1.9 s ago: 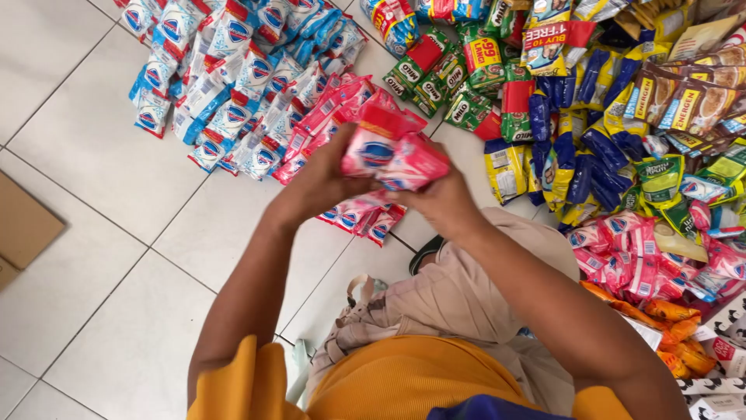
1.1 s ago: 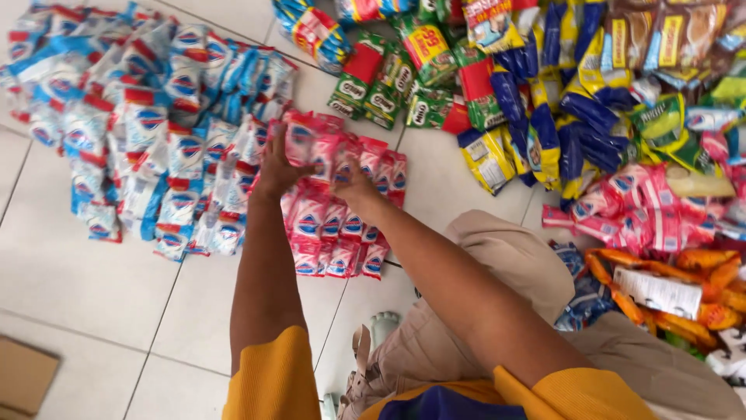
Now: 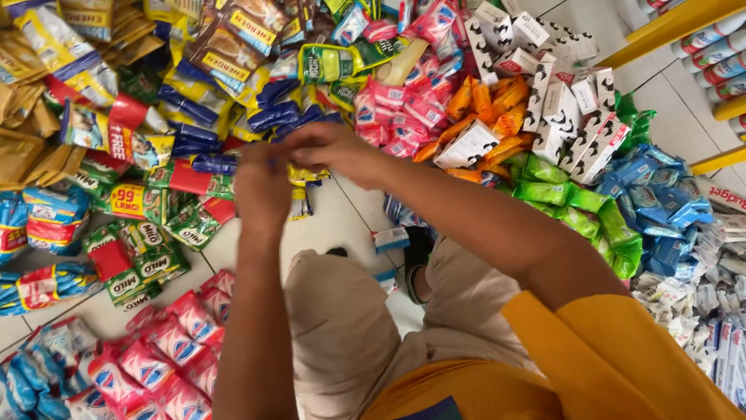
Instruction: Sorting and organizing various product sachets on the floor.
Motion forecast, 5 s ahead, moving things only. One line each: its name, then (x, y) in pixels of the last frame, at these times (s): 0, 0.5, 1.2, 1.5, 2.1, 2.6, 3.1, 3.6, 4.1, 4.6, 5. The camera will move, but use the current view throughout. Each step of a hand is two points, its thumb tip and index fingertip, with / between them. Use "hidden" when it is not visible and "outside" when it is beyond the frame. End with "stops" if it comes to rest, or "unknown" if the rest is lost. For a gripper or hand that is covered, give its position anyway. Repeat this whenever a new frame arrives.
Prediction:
white and blue Safeguard soap sachet strip: hidden (457, 51) (441, 55) (424, 75) (378, 94) (364, 97) (373, 127) (360, 126) (358, 103) (294, 180) (249, 392)
white and blue Safeguard soap sachet strip: (404, 14) (404, 14) (404, 14) (404, 14) (404, 14) (401, 19) (378, 76) (378, 89) (383, 90) (328, 166) (265, 394)
left hand: (281, 155)/(279, 150) (408, 109)/(405, 110) (404, 100)/(409, 106) (401, 91)/(413, 102) (381, 91)/(375, 78) (372, 99)/(367, 92) (366, 109)/(373, 119) (369, 130)/(364, 130) (361, 118)/(360, 113) (317, 210)/(307, 186) (282, 385)/(251, 367)
right hand: (296, 157)/(284, 149) (450, 93)/(455, 74) (445, 95)/(442, 74) (423, 111)/(420, 89) (416, 100)/(414, 98) (389, 49)/(395, 33) (409, 120)/(403, 115) (377, 102)/(389, 85) (385, 111)/(379, 86) (327, 172)/(310, 155) (272, 392)/(238, 376)

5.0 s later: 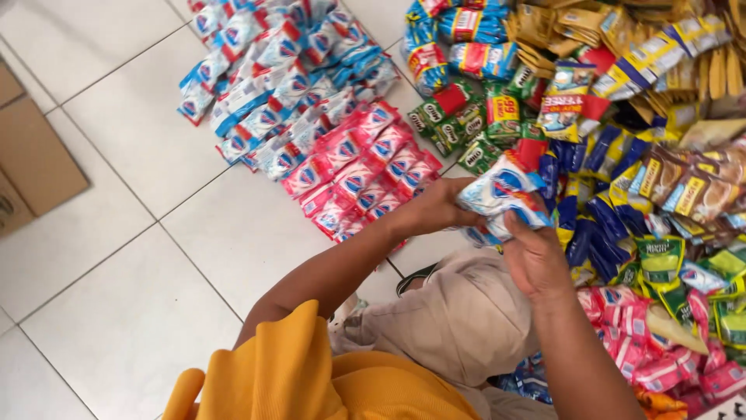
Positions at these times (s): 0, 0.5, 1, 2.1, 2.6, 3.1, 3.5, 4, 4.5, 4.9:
white and blue Safeguard soap sachet strip: (494, 196) (288, 145) (270, 72) hidden hidden hidden hidden hidden hidden hidden
white and blue Safeguard soap sachet strip: (521, 208) (292, 147) (280, 71) hidden hidden hidden hidden hidden hidden hidden
pink Safeguard soap sachet strip: hidden hidden hidden hidden hidden (614, 306) (615, 313) (603, 344) (665, 393) (695, 416)
left hand: (482, 223)/(491, 195) (301, 170)/(300, 151) (281, 97)/(273, 77) (433, 206)/(430, 196) (706, 303)/(695, 300) (623, 308)/(611, 304) (611, 299)/(600, 297) (584, 345)/(582, 335) (597, 384)/(608, 362) (677, 397)/(675, 390)
right hand: (510, 213)/(511, 185) (353, 189)/(361, 157) (354, 177)/(357, 160) (458, 186)/(459, 178) (654, 336)/(654, 338) (581, 302)/(584, 311) (607, 324)/(606, 315) (580, 361)/(588, 347) (654, 404)/(659, 396) outside/(713, 415)

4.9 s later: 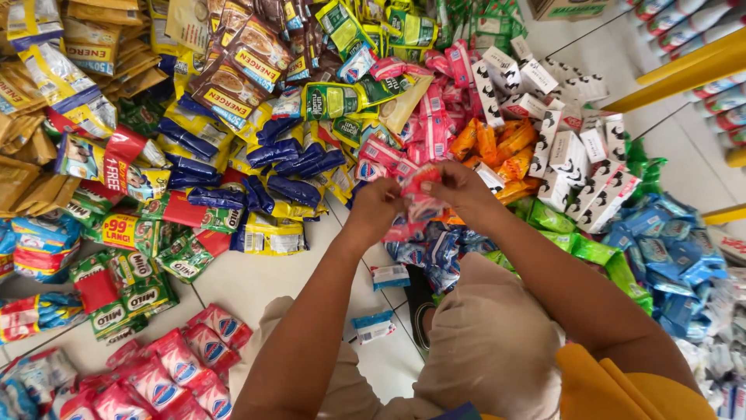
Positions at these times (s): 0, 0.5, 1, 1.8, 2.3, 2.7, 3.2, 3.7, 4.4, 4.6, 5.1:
pink Safeguard soap sachet strip: (422, 195) (402, 162) (369, 202) (392, 161) (385, 163) (378, 155) (360, 149) (360, 152) (347, 154) stops
pink Safeguard soap sachet strip: (435, 126) hidden hidden (432, 142) (426, 133) (399, 213) (412, 199) (412, 199) (391, 212) (389, 215) (398, 200)
left hand: (408, 200)/(405, 197) (379, 168)/(372, 165) (332, 211)/(351, 160) (422, 170)/(410, 167) (408, 176)/(397, 170) (402, 166)/(390, 159) (386, 161)/(375, 156) (382, 166)/(369, 161) (370, 169)/(356, 162) (370, 169)/(355, 161) (370, 176)/(359, 162)
right hand: (425, 187)/(421, 183) (417, 169)/(421, 158) (390, 189)/(392, 177) (429, 158)/(435, 155) (425, 165)/(442, 143) (410, 234)/(400, 219) (435, 167)/(443, 139) (428, 164)/(438, 149) (406, 229)/(402, 219) (399, 236)/(400, 213) (408, 211)/(409, 196)

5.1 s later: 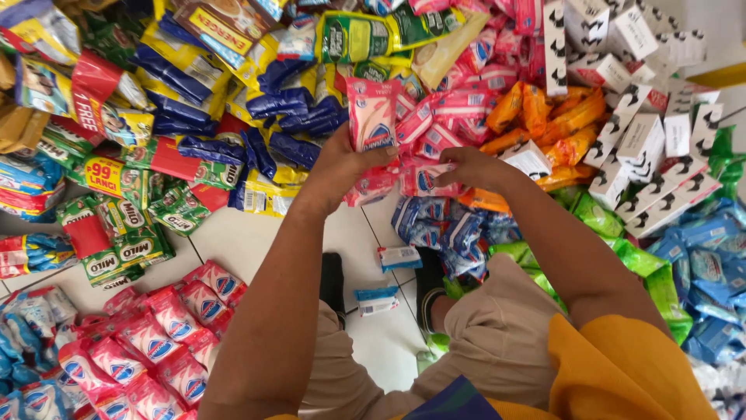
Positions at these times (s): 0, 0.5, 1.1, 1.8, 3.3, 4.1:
pink Safeguard soap sachet strip: (373, 114) (357, 130) (362, 167) (312, 244) outside outside
pink Safeguard soap sachet strip: (427, 177) (421, 180) (413, 224) outside outside outside
left hand: (395, 152)/(385, 125) (372, 165)/(376, 128) (370, 209)/(385, 158) (344, 287)/(311, 207) outside outside
right hand: (437, 183)/(441, 161) (428, 214)/(409, 148) (427, 193)/(424, 147) (355, 280)/(355, 256) outside outside

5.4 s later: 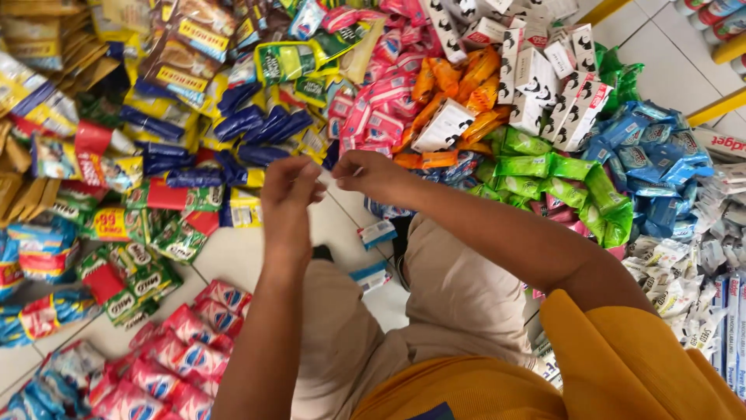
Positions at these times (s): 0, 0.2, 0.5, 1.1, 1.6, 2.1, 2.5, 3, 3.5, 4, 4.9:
white Kojie-san soap box pack: (444, 126) (444, 126) (430, 147) (501, 104) (498, 110) hidden hidden hidden hidden hidden hidden
orange soap sachet strip: (420, 159) (420, 159) (420, 159) (420, 159) (420, 159) (397, 170) (414, 147) (453, 68) (462, 71) (463, 127) (478, 136)
single white and blue soap sachet: (372, 276) (372, 276) (372, 276) (372, 276) (372, 276) (372, 276) (371, 266) (367, 262) (341, 261) (401, 197) (412, 151)
flat cream-colored pouch: (360, 52) (360, 52) (360, 52) (360, 52) (360, 52) (360, 52) (360, 52) (360, 52) (360, 52) (360, 52) (348, 63)
left hand: (311, 170)/(306, 163) (370, 108)/(369, 107) (361, 139)/(359, 143) (384, 139)/(382, 138) (367, 149)/(363, 149) (349, 207)/(347, 198) (372, 250)/(367, 231) (356, 254)/(357, 245) (360, 258)/(362, 251) (400, 191)/(393, 188) (356, 124)/(352, 114)
right hand: (339, 185)/(338, 177) (393, 148)/(389, 144) (441, 100)/(437, 88) (521, 54)/(543, 24) (472, 85)/(474, 72) (412, 160)/(407, 145) (436, 124)/(436, 112) (468, 18)/(476, 13) (417, 89)/(435, 54) (488, 129)/(478, 115) (348, 57)/(356, 47)

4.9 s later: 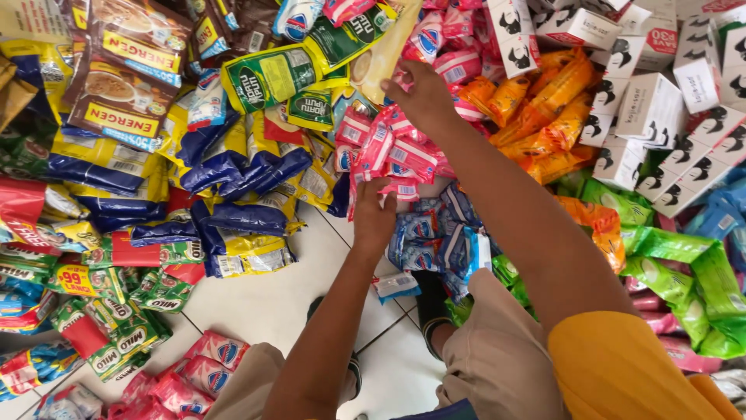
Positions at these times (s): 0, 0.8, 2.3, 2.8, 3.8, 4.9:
flat cream-colored pouch: (385, 52) (353, 40) (368, 50) stops
pink Safeguard soap sachet strip: (373, 157) (375, 158) (408, 191) (413, 173) (372, 186) (364, 164)
left hand: (395, 195)/(389, 181) (375, 183)/(371, 171) (402, 223)/(406, 213) (397, 245)/(390, 213) (292, 369)/(257, 367) (160, 308)/(244, 217)
right hand: (384, 88)/(398, 63) (335, 104)/(322, 70) (438, 275)/(430, 266) (441, 212)/(433, 195) (307, 394)/(297, 287) (453, 384)/(414, 306)

